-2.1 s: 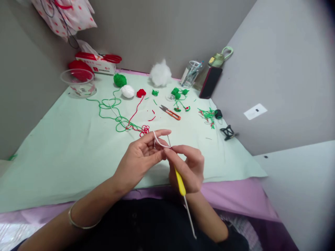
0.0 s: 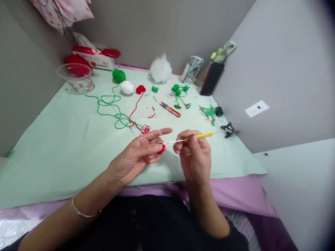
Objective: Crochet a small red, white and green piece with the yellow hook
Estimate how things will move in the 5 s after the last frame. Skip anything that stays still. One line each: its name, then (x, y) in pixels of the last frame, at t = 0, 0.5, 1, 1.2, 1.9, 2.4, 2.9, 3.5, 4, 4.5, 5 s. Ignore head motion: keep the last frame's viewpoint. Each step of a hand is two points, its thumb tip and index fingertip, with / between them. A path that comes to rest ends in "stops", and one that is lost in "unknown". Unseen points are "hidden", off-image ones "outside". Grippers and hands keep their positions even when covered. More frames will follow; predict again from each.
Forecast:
yellow crochet hook: (200, 136) (199, 140) (198, 135) (202, 135) (194, 174) (190, 179) (191, 181) (205, 146) (194, 178) (186, 186) (180, 184)
small red and white crochet piece: (162, 148) (169, 149) (169, 148) (167, 149) (163, 144) (168, 148) (167, 150) (171, 149) (161, 147) (163, 145) (164, 146)
white yarn strand: (160, 133) (158, 131) (157, 131) (157, 131) (152, 129) (160, 132) (162, 131) (157, 127) (146, 127) (154, 124) (154, 125)
left hand: (168, 144)/(173, 130) (170, 146)/(169, 129) (170, 146)/(169, 130) (169, 146)/(170, 130) (167, 146)/(165, 128) (166, 137)/(171, 129) (165, 133)/(172, 127) (159, 134)/(168, 125) (155, 135)/(159, 127) (163, 141)/(165, 123) (167, 147)/(165, 122)
right hand: (190, 135)/(181, 138) (182, 139)/(174, 139) (190, 133)/(182, 138) (193, 135)/(182, 140) (171, 154)/(162, 149) (166, 157)/(163, 149) (168, 158)/(164, 153) (189, 145)/(180, 147) (172, 158)/(162, 153) (166, 158)/(158, 153) (167, 156)/(158, 151)

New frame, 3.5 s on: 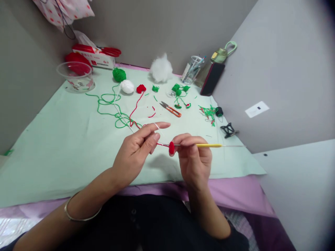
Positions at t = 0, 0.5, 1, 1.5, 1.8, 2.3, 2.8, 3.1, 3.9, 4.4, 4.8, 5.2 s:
yellow crochet hook: (206, 146) (195, 177) (186, 186) (181, 184) (197, 174) (205, 150) (200, 150) (180, 173) (200, 138) (212, 151) (213, 156) (208, 156)
small red and white crochet piece: (172, 149) (161, 146) (163, 144) (165, 146) (164, 150) (163, 149) (166, 150) (162, 146) (167, 150) (164, 149) (164, 147) (163, 145)
white yarn strand: (158, 126) (147, 127) (154, 124) (155, 125) (157, 133) (155, 130) (159, 132) (160, 132) (160, 135) (159, 133) (157, 130) (156, 129)
left hand: (160, 133)/(168, 124) (155, 134)/(160, 127) (164, 141)/(166, 123) (167, 147)/(165, 122) (168, 146)/(169, 129) (166, 146)/(168, 127) (168, 148)/(170, 129) (168, 144)/(168, 128) (169, 149)/(171, 134) (168, 149)/(170, 133) (165, 146)/(168, 130) (166, 144)/(166, 126)
right hand: (190, 144)/(181, 146) (172, 158)/(162, 152) (166, 158)/(159, 152) (167, 156)/(159, 150) (174, 157)/(168, 149) (183, 146)/(174, 145) (181, 144)/(173, 142) (169, 151)/(164, 144) (189, 138)/(180, 140) (189, 147)/(178, 146) (189, 149)/(178, 145) (186, 149)/(176, 144)

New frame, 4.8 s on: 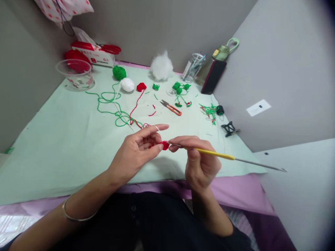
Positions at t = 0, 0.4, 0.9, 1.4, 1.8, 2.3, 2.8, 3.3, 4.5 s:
yellow crochet hook: (215, 154) (210, 154) (209, 150) (203, 161) (202, 143) (211, 152) (206, 144) (190, 160) (209, 154)
white yarn strand: (158, 128) (156, 127) (156, 127) (155, 128) (157, 130) (157, 131) (156, 130) (161, 135) (156, 130)
right hand: (190, 147)/(179, 144) (187, 147)/(177, 143) (187, 145)/(177, 140) (177, 150)/(170, 145) (186, 139)/(176, 138) (185, 148)/(176, 144) (186, 142)/(175, 141) (174, 146)/(168, 142) (187, 148)/(176, 143)

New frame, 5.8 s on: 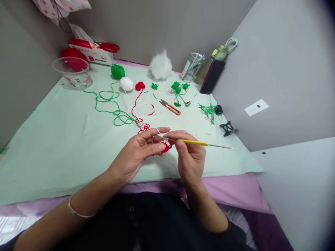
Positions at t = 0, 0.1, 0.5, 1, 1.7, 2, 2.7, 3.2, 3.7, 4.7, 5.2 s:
yellow crochet hook: (194, 142) (198, 139) (206, 143) (204, 141) (191, 141) (194, 134) (183, 171) (201, 139) (206, 144) (191, 154) (195, 137)
white yarn strand: (159, 132) (158, 132) (155, 130) (152, 128) (157, 132) (157, 132) (153, 128) (155, 129) (154, 130) (159, 134) (157, 132)
left hand: (168, 144)/(169, 130) (168, 143)/(170, 130) (165, 142)/(166, 127) (163, 139)/(164, 127) (166, 142)/(166, 128) (166, 143)/(168, 130) (166, 142)/(165, 125) (164, 139)/(165, 126) (163, 140)/(165, 129) (163, 139)/(166, 131) (165, 142)/(169, 132)
right hand: (180, 138)/(172, 136) (181, 136)/(173, 135) (184, 143)/(174, 140) (184, 140)/(174, 138) (178, 138)/(170, 136) (183, 133)/(174, 135) (167, 151)/(159, 145) (185, 137)/(176, 135) (188, 142)/(176, 140) (175, 144)/(169, 138) (181, 136)/(172, 136)

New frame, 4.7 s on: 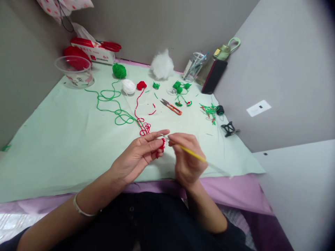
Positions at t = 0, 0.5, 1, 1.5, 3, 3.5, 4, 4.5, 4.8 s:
yellow crochet hook: (193, 154) (197, 137) (201, 155) (197, 146) (199, 134) (191, 170) (198, 150) (196, 139) (193, 140)
white yarn strand: (161, 133) (159, 132) (153, 127) (159, 131) (156, 130) (154, 127) (160, 132) (156, 128) (156, 129)
left hand: (165, 139)/(167, 131) (167, 141)/(170, 131) (165, 142)/(165, 124) (168, 141)/(168, 127) (167, 140)/(168, 129) (168, 145)/(166, 126) (172, 144)/(171, 130) (166, 139)/(167, 126) (169, 141)/(167, 126)
right hand: (176, 144)/(170, 138) (183, 136)/(174, 136) (176, 148)/(167, 144) (179, 140)/(170, 137) (189, 133)/(180, 137) (171, 153)/(163, 145) (179, 142)/(172, 139) (181, 137)/(174, 135) (177, 139)/(170, 135)

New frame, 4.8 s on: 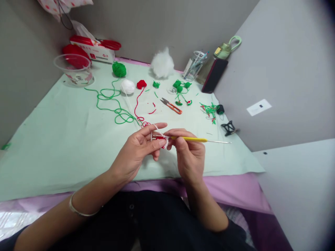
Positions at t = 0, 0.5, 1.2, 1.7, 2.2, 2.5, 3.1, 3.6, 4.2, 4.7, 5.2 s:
yellow crochet hook: (193, 139) (192, 131) (192, 139) (194, 134) (202, 155) (194, 161) (193, 154) (195, 141) (179, 148) (155, 158) (156, 149)
small red and white crochet piece: (163, 143) (161, 143) (163, 144) (162, 143) (160, 143) (163, 144) (161, 142) (160, 143) (151, 144) (143, 139) (147, 133)
white yarn strand: (157, 128) (159, 129) (154, 126) (156, 128) (153, 126) (157, 131) (160, 132) (154, 128) (145, 125) (139, 119) (146, 116)
left hand: (170, 140)/(168, 125) (168, 143)/(171, 129) (168, 140)/(165, 124) (169, 141)/(168, 129) (166, 142)/(164, 125) (165, 139)/(166, 128) (166, 138)/(169, 129) (167, 140)/(165, 125) (158, 133)/(158, 123) (154, 132)/(152, 116) (156, 127)/(158, 114)
right hand: (178, 138)/(170, 134) (187, 128)/(178, 132) (177, 136)/(170, 134) (186, 131)/(178, 134) (178, 147)/(169, 143) (175, 147)/(168, 141) (177, 143)/(169, 138) (179, 138)/(171, 136) (169, 137)/(164, 122) (157, 128)/(154, 136) (150, 124)/(154, 134)

